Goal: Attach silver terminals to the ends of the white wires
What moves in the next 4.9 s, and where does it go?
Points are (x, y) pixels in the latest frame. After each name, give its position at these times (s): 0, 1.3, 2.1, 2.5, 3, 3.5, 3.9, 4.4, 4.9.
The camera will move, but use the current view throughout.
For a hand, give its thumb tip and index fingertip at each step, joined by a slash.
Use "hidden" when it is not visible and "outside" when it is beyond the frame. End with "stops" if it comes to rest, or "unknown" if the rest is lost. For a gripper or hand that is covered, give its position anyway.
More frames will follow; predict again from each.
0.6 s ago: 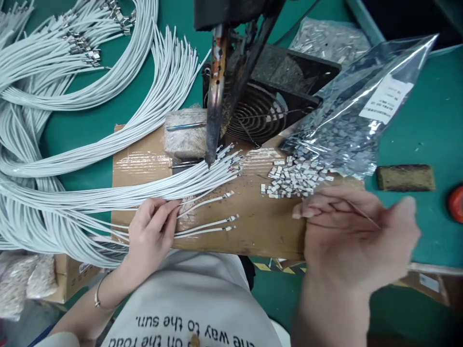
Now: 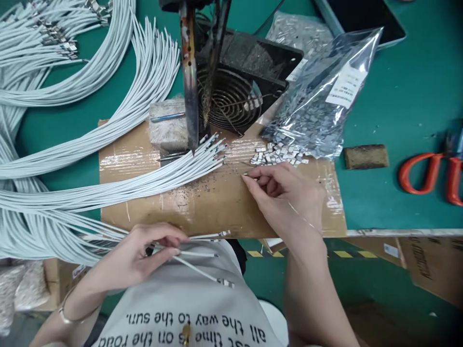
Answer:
thin solder wire: (300, 215) (264, 229) (264, 226) (287, 238) (267, 233) (275, 222) (264, 228) (243, 226) (245, 221)
white wire: (161, 247) (173, 206) (177, 211) (184, 218) (180, 208) (179, 208) (179, 209) (180, 209) (176, 204)
small silver terminal: (245, 174) (204, 204) (206, 211) (212, 236) (209, 205) (209, 201) (208, 205) (204, 198) (204, 196)
left hand: (178, 247)/(189, 245) (203, 198)/(202, 214) (211, 215)/(196, 216) (209, 232)/(204, 233) (205, 203)/(196, 212) (202, 201)/(193, 211) (203, 201)/(194, 210) (199, 196)/(197, 204) (200, 188)/(198, 196)
right hand: (248, 175)/(247, 179) (208, 202)/(202, 198) (208, 210)/(206, 207) (212, 223)/(208, 234) (212, 205)/(206, 202) (221, 193)/(219, 193) (207, 203)/(207, 202) (202, 197)/(204, 202) (207, 194)/(202, 192)

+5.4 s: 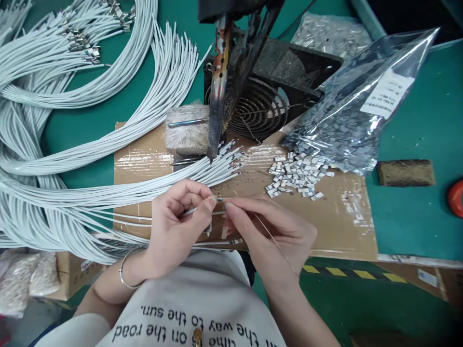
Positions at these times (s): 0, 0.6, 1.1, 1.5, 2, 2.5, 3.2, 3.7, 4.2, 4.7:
thin solder wire: (271, 236) (269, 236) (272, 245) (286, 228) (278, 226) (279, 228) (288, 226) (269, 216) (269, 206) (271, 202)
white wire: (190, 211) (190, 213) (190, 211) (188, 209) (192, 207) (192, 207) (185, 188) (183, 180) (185, 176) (184, 173)
small silver terminal: (222, 203) (222, 204) (225, 205) (218, 198) (221, 200) (222, 201) (212, 179) (211, 168) (214, 164) (214, 161)
left hand: (215, 196)/(211, 204) (218, 196)/(212, 206) (216, 198)/(212, 205) (213, 196)/(212, 203) (217, 198)/(213, 207) (216, 198)/(212, 206) (209, 179)/(205, 186) (207, 171)/(202, 176) (209, 171)/(204, 172) (209, 169)/(204, 168)
right hand: (226, 205)/(225, 202) (228, 207)/(225, 204) (234, 207)/(226, 204) (236, 195)/(238, 192) (227, 194)/(225, 197) (227, 193)/(224, 195) (256, 185)/(256, 203) (229, 180)/(232, 187) (232, 175)/(238, 184) (235, 170)/(240, 179)

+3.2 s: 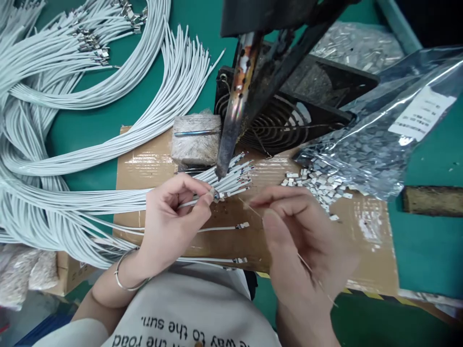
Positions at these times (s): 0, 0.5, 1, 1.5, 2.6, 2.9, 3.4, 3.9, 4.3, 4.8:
thin solder wire: (304, 262) (282, 249) (283, 238) (287, 235) (288, 238) stops
white wire: (189, 203) (187, 194) (190, 191) stops
small silver terminal: (218, 196) (218, 184) (221, 181) stops
left hand: (215, 196)/(210, 203) (213, 187)/(208, 192) (215, 187)/(210, 189) (216, 185)/(211, 185) (213, 180)/(208, 188) (214, 183)/(208, 185) (213, 181)/(208, 186) (214, 182)/(207, 187) (216, 185)/(211, 188) (214, 186)/(210, 188)
right hand: (268, 208)/(266, 229) (237, 199)/(241, 210) (241, 194)/(248, 207) (244, 190)/(250, 204) (243, 191)/(246, 204) (241, 191)/(247, 203) (240, 191)/(248, 205) (242, 190)/(247, 203) stops

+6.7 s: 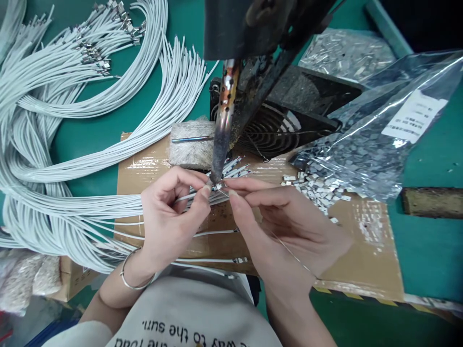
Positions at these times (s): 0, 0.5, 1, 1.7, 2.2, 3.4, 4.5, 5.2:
thin solder wire: (282, 244) (284, 243) (281, 241) (280, 241) (280, 246) (280, 243) (279, 248) (311, 270)
white wire: (187, 197) (187, 198) (186, 197) (186, 197) (185, 197) (186, 197) (185, 202) (210, 221)
small silver terminal: (218, 187) (218, 186) (218, 187) (218, 187) (217, 188) (218, 187) (217, 192) (231, 213)
left hand: (208, 189)/(207, 197) (211, 190)/(207, 196) (210, 192)/(208, 197) (209, 190)/(208, 198) (206, 189)/(206, 197) (209, 190)/(208, 197) (208, 190)/(203, 198) (170, 219)/(175, 214)
right hand: (235, 193)/(238, 205) (235, 193)/(236, 205) (232, 194)/(235, 205) (233, 192)/(233, 202) (233, 196)/(234, 206) (231, 192)/(232, 203) (231, 196)/(231, 209) (425, 228)/(329, 215)

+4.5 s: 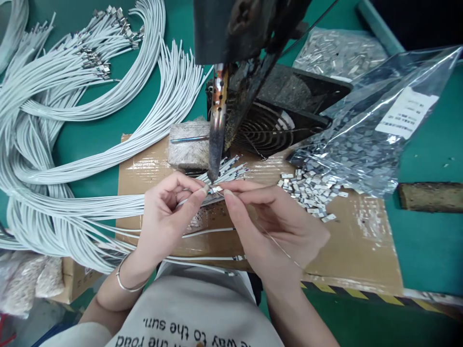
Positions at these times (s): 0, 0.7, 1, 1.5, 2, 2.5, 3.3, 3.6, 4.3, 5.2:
thin solder wire: (275, 242) (308, 264) (320, 273) (338, 285) (328, 289) (330, 293) (296, 279) (290, 281) (358, 307) (298, 274)
white wire: (184, 200) (209, 219) (219, 226) (219, 226) (219, 226) (219, 226) (219, 226) (219, 226) (219, 226) hidden
white wire: hidden (177, 212) (185, 217) (203, 251) (194, 227) (195, 228) (195, 232) (195, 234) (201, 253) (204, 229)
small silver terminal: (216, 190) (229, 210) (234, 218) stops
small silver terminal: hidden hidden hidden (271, 213) (268, 215) (267, 215) (227, 230) (225, 236) (231, 273) (233, 230)
left hand: (206, 188)/(202, 196) (171, 218)/(175, 213) (164, 220)/(168, 222) (230, 249)/(231, 263) (222, 220)/(214, 226) (223, 222)/(217, 227) (224, 225)/(218, 240) (227, 230)/(214, 245) (230, 267)/(221, 278) (223, 225)/(216, 237)
right hand: (228, 194)/(228, 206) (416, 220)/(326, 211) (378, 217)/(314, 211) (276, 214)/(275, 219) (275, 214)/(274, 219) (275, 215)/(272, 215) (235, 229)/(231, 229) (231, 237)/(224, 234) (235, 257)/(230, 282) (230, 230)/(233, 236)

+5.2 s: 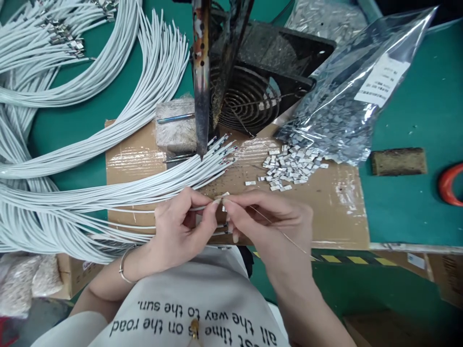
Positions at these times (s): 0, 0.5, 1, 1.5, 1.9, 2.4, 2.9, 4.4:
thin solder wire: (284, 234) (278, 228) (254, 235) (280, 212) (276, 226) (266, 223) (269, 230) (278, 222)
white wire: (196, 208) (191, 203) (192, 208) (185, 199) (184, 199) (184, 199) stops
small silver terminal: (224, 205) (219, 203) (216, 199) (235, 190) (222, 197) (217, 197) (216, 199) (231, 191)
left hand: (214, 202)/(208, 214) (215, 195)/(202, 209) (212, 193)/(207, 213) (206, 190)/(206, 194) (204, 191)/(204, 194) (204, 191)/(204, 195) (205, 189)/(203, 197) (200, 189)/(200, 196)
right hand: (221, 204)/(224, 209) (220, 200)/(220, 203) (218, 199)/(217, 196) (234, 186)/(238, 184) (225, 192)/(223, 190) (219, 196)/(217, 194) (219, 198)/(216, 194) (232, 190)/(232, 187)

